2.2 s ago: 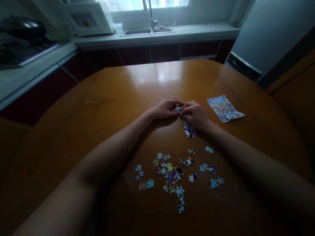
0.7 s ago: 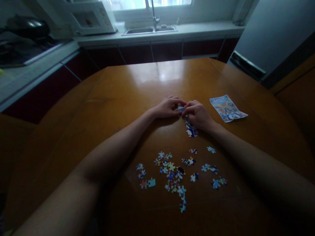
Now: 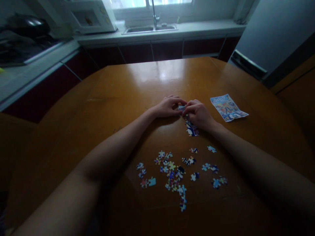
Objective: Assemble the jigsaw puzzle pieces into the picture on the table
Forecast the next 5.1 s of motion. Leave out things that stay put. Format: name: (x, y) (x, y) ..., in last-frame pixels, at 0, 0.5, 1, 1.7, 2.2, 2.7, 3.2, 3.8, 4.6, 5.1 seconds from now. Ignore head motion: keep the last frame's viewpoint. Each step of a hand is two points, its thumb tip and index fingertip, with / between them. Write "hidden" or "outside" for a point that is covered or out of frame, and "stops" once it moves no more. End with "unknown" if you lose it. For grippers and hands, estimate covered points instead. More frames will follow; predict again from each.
pale floral puzzle piece: (158, 161) (158, 161) (158, 161) (158, 161) (158, 161) (158, 161) (158, 161) (158, 161) (157, 163) (183, 112)
right hand: (185, 112)/(182, 118) (185, 112)/(182, 118) (185, 113)/(182, 117) (189, 109)/(184, 114) (187, 112)/(182, 117) (188, 112)/(183, 117) (188, 111)/(183, 117) (157, 163)/(158, 162) (158, 164)/(158, 167) (183, 111)/(183, 111)

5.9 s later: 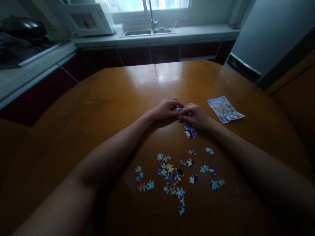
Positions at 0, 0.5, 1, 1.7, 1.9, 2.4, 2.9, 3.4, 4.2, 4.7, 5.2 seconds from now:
dark and white puzzle piece: (190, 162) (190, 162) (190, 162) (190, 162) (190, 162) (190, 162) (190, 162) (190, 162) (190, 162) (185, 140) (181, 121)
right hand: (180, 117)/(178, 118) (181, 114)/(180, 115) (180, 117)/(182, 118) (181, 116)/(183, 117) (180, 118)/(183, 117) (179, 119)/(183, 118) (179, 120)/(182, 117) (184, 111)/(182, 113) (184, 138)/(182, 142) (181, 162)/(179, 163) (182, 120)/(180, 120)

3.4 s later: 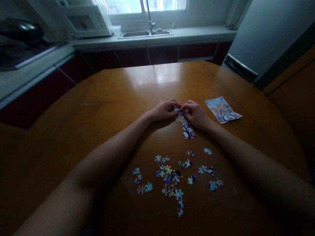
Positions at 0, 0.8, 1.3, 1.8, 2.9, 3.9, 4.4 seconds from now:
dark and white puzzle piece: (188, 163) (188, 163) (183, 141) (179, 122) (182, 112) (182, 119) (181, 122)
right hand: (183, 112)/(180, 114) (182, 139)/(180, 143) (179, 163)/(177, 164) (180, 121)/(178, 121) (183, 112)/(182, 112) (181, 120)/(180, 123) (182, 125)/(180, 128)

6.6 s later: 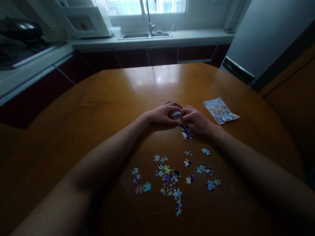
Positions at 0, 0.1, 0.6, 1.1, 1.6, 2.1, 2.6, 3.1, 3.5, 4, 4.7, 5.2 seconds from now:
green and pink puzzle piece: (217, 182) (217, 182) (217, 182) (217, 182) (217, 182) (217, 182) (217, 182) (217, 182) (217, 182) (217, 181) (207, 139) (180, 124)
right hand: (182, 122)/(182, 128) (181, 122)/(182, 127) (182, 121)/(182, 127) (183, 121)/(183, 127) (184, 121)/(182, 127) (185, 120)/(180, 124) (187, 118)/(181, 122) (190, 112)/(183, 115) (209, 157)/(205, 158) (222, 180)/(218, 184) (208, 141)/(205, 137) (181, 125)/(177, 124)

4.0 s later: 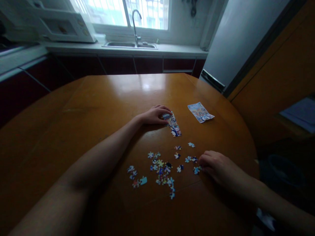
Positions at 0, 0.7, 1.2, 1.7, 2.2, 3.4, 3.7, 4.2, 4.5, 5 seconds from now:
green and pink puzzle piece: (201, 168) (191, 134) (169, 125) (168, 128) (168, 128) (168, 127) stops
right hand: (205, 167)/(202, 170) (192, 135)/(190, 133) (170, 125)/(166, 125) (169, 128)/(167, 128) (168, 128)/(169, 130) (172, 125)/(168, 127) (172, 127)/(168, 129) (174, 125)/(168, 127) (173, 128)/(168, 132) (173, 127)/(167, 131)

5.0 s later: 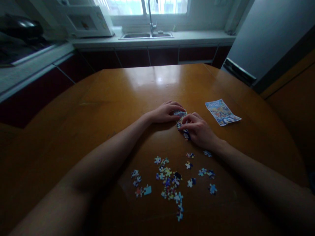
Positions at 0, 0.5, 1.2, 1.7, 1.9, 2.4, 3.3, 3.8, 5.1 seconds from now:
light blue joined puzzle pieces: (180, 212) (180, 212) (180, 212) (180, 212) (180, 212) (180, 212) (180, 212) (181, 216) (181, 131)
right hand: (186, 128)/(179, 132) (185, 128)/(177, 131) (187, 128)/(181, 132) (186, 131)/(178, 135) (185, 129)/(177, 133) (189, 126)/(180, 126) (188, 129)/(180, 131) (178, 214)/(180, 215) (183, 128)/(179, 132)

